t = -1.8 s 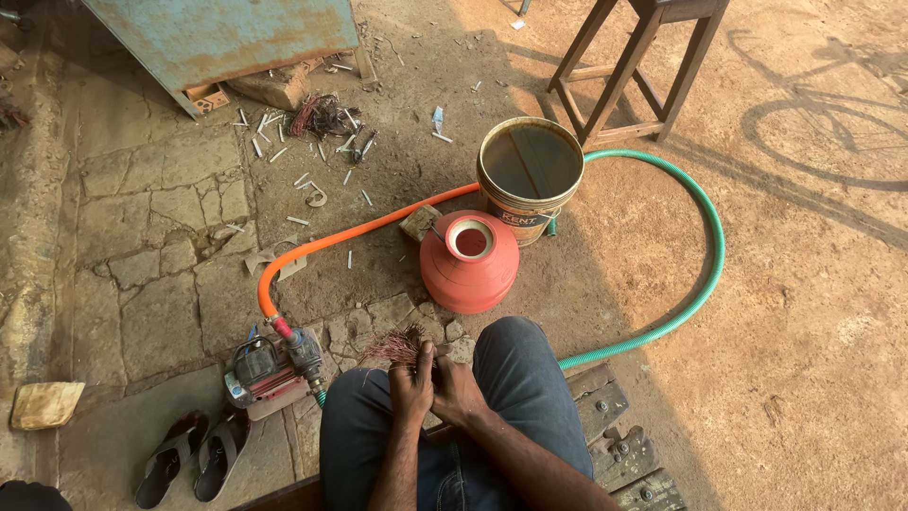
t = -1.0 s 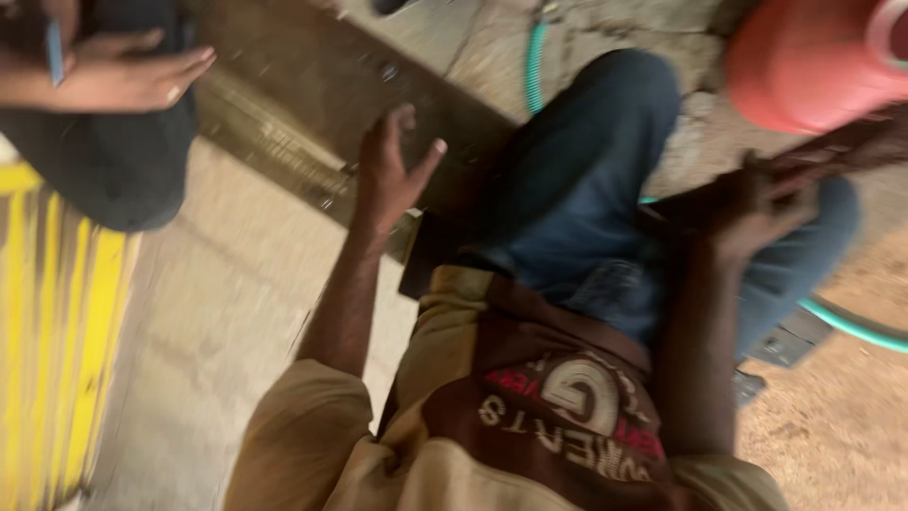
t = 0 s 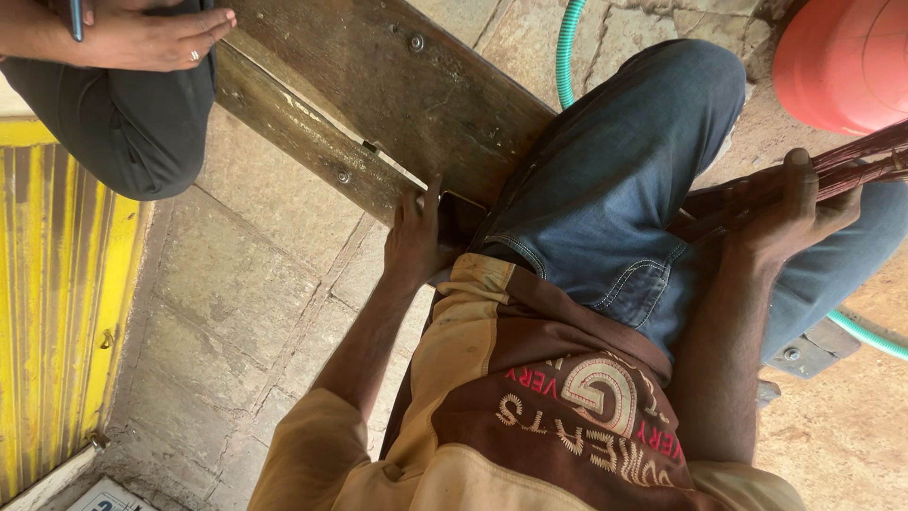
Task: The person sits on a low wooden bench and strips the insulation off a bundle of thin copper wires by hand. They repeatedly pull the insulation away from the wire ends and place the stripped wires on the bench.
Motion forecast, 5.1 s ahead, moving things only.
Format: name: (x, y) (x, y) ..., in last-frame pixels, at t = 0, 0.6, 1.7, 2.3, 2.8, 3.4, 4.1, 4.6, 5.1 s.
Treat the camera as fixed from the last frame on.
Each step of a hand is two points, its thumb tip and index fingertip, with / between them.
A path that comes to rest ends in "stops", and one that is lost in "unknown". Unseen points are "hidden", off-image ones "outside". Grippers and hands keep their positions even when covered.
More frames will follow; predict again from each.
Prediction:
large copper wire bundle: (816, 176) (821, 168) (821, 162) (818, 159) (822, 158) (820, 157) (817, 152) (744, 162) (703, 147)
black smartphone with yellow edge: (457, 227) (449, 207) (447, 188) (444, 192) (443, 195) (446, 195) (449, 233) stops
left hand: (463, 250)/(434, 174) (463, 247)/(417, 191) (475, 220)/(463, 157) (461, 219)/(434, 172) (447, 233)/(429, 186) (470, 213)/(417, 156) (442, 160)/(390, 105) (765, 139)/(768, 136) (693, 151)/(694, 164)
right hand: (802, 155)/(819, 161) (806, 151)/(830, 150) (804, 143)/(821, 143) (806, 143)/(822, 142) (811, 138)/(824, 139) (808, 136)/(816, 140) (789, 139)/(800, 145) (738, 176)/(723, 181) (684, 174)/(696, 176)

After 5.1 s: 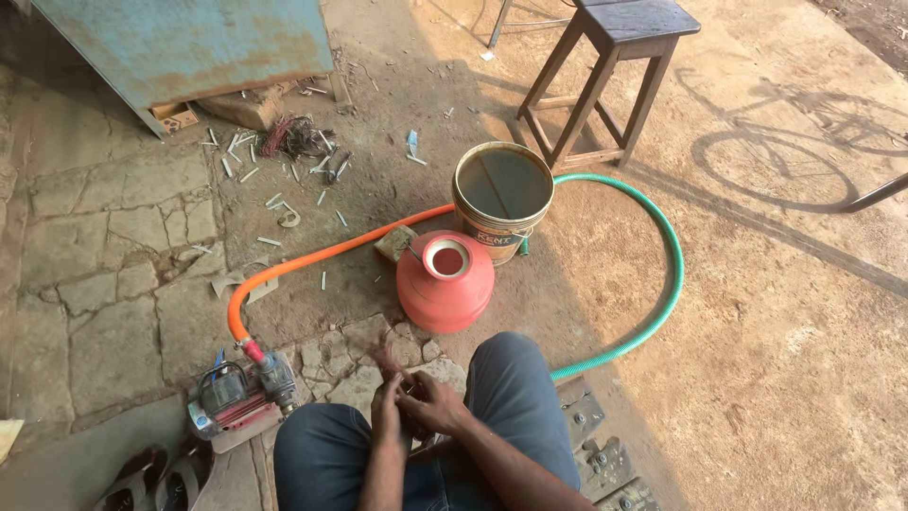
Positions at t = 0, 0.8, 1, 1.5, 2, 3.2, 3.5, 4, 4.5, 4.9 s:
large copper wire bundle: (394, 369) (386, 371) (378, 370) (390, 368) (394, 368) (389, 369) (390, 367) (378, 362) stops
left hand: (393, 375)/(405, 376) (396, 376)/(377, 366) (398, 372)/(376, 360) (413, 376)/(394, 362) (412, 377)/(393, 362) (398, 371)/(395, 357) (399, 370)/(392, 355) (378, 367)/(374, 352) (386, 369)/(379, 352) (391, 371)/(381, 354)
right hand: (397, 394)/(410, 382) (417, 375)/(412, 372) (423, 361)/(418, 363) (418, 355)/(419, 372) (421, 349)/(415, 358) (409, 351)/(406, 356) (413, 347)/(410, 353) (404, 357)/(414, 328) (400, 363)/(399, 356) (412, 352)/(411, 348)

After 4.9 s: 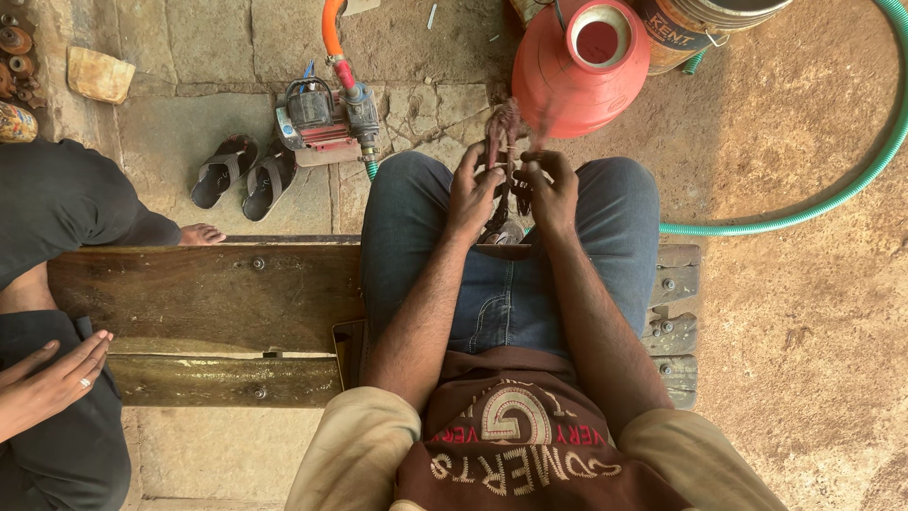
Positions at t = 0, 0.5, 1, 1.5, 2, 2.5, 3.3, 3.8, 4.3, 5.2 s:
large copper wire bundle: (498, 156) (497, 155) (500, 151) (474, 152) (488, 153) (498, 149) (489, 143) (491, 149) (501, 139) (532, 144)
small copper wire bundle: (536, 153) (547, 151) (551, 148) (552, 151) (549, 150) (551, 149) (683, 139) (669, 302) (662, 322) (662, 322)
left hand: (500, 172)/(496, 148) (500, 165)/(497, 143) (498, 163)/(490, 138) (481, 155)/(469, 135) (496, 160)/(477, 130) (502, 165)/(506, 156) (494, 163)/(492, 147) (495, 172)/(493, 156) (510, 169)/(507, 152) (533, 145)/(537, 128)
right hand: (533, 162)/(532, 157) (523, 160)/(532, 163) (510, 167)/(532, 166) (531, 158)/(552, 157) (525, 162)/(545, 159) (531, 154)/(544, 157) (691, 144)/(666, 145) (656, 334)/(656, 318) (670, 240)/(683, 249) (597, 157)/(584, 154)

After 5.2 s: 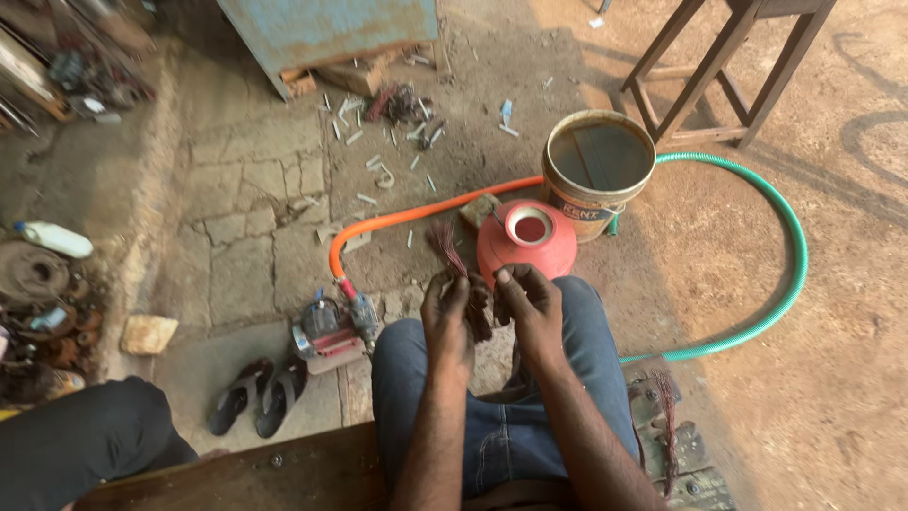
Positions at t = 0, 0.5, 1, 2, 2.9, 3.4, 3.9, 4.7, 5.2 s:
large copper wire bundle: (463, 281) (475, 305) (470, 294) (482, 274) (492, 273) (492, 271) (493, 270) (489, 268) (446, 289)
left hand: (464, 281)/(465, 271) (479, 296)/(479, 287) (482, 289)/(478, 283) (495, 275)/(486, 270) (500, 272)/(494, 268) (502, 273)/(495, 267) (504, 273)/(496, 267) (503, 274)/(497, 270) (459, 291)/(451, 284)
right hand: (505, 276)/(498, 278) (492, 275)/(489, 276) (476, 278)/(478, 276) (504, 245)/(500, 235) (513, 238)/(491, 253) (497, 247)/(489, 254) (497, 249)/(491, 254) (493, 258)/(499, 257) (461, 274)/(461, 270)

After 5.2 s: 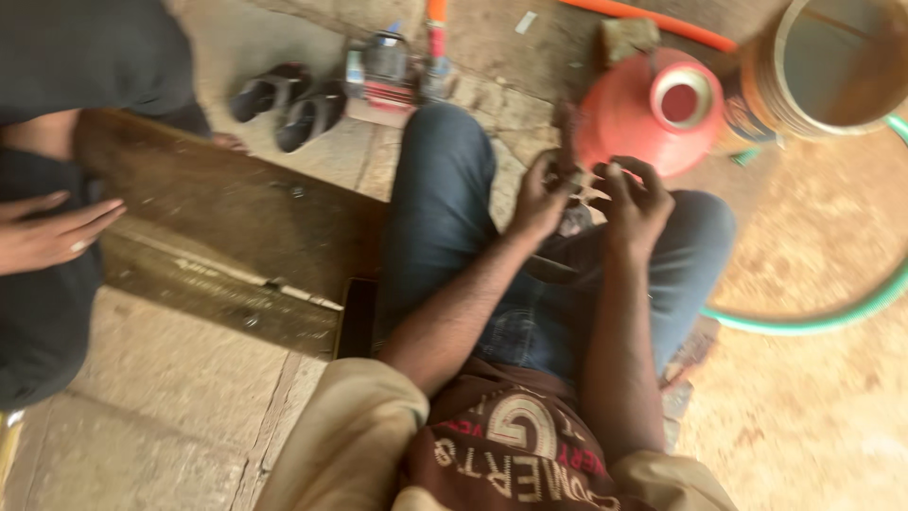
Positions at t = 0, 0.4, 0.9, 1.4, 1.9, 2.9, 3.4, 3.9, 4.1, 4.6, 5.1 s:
left hand: (579, 176)/(573, 160) (587, 187)/(575, 159) (576, 170)/(561, 154) (582, 184)/(568, 154) (587, 196)/(578, 164) (585, 186)/(571, 160) (582, 185)/(571, 159) stops
right hand: (613, 166)/(614, 161) (614, 163)/(613, 159) (632, 161)/(624, 165) (616, 162)/(612, 153) (612, 161)/(630, 151) (639, 172)/(635, 161) (616, 166)/(611, 164) (618, 162)/(611, 153) (613, 164)/(609, 155) (609, 160)/(609, 158) (605, 160)/(605, 153)

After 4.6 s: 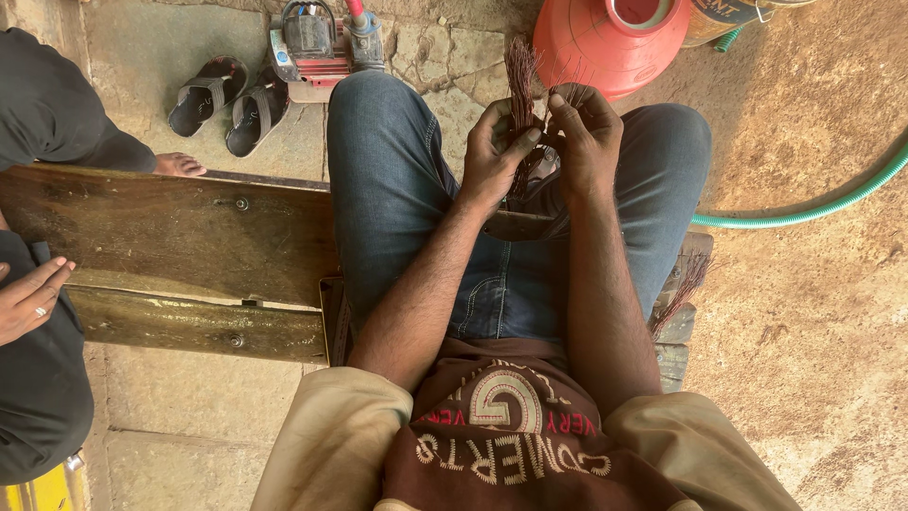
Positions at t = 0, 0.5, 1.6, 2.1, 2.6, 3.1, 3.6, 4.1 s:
large copper wire bundle: (522, 109) (513, 112) (499, 103) (519, 109) (519, 109) (495, 101) stops
left hand: (535, 131)/(527, 106) (532, 127)/(516, 100) (518, 119)/(507, 100) (537, 130)/(531, 107) (535, 131)/(528, 110) (514, 116)/(504, 100) (521, 118)/(510, 101) (521, 118)/(513, 103)
right hand: (555, 99)/(556, 97) (550, 101)/(550, 92) (572, 100)/(572, 96) (558, 89)/(553, 89) (558, 90)/(551, 89) (565, 89)/(560, 93) (581, 77)/(566, 93) (549, 88)/(545, 91)

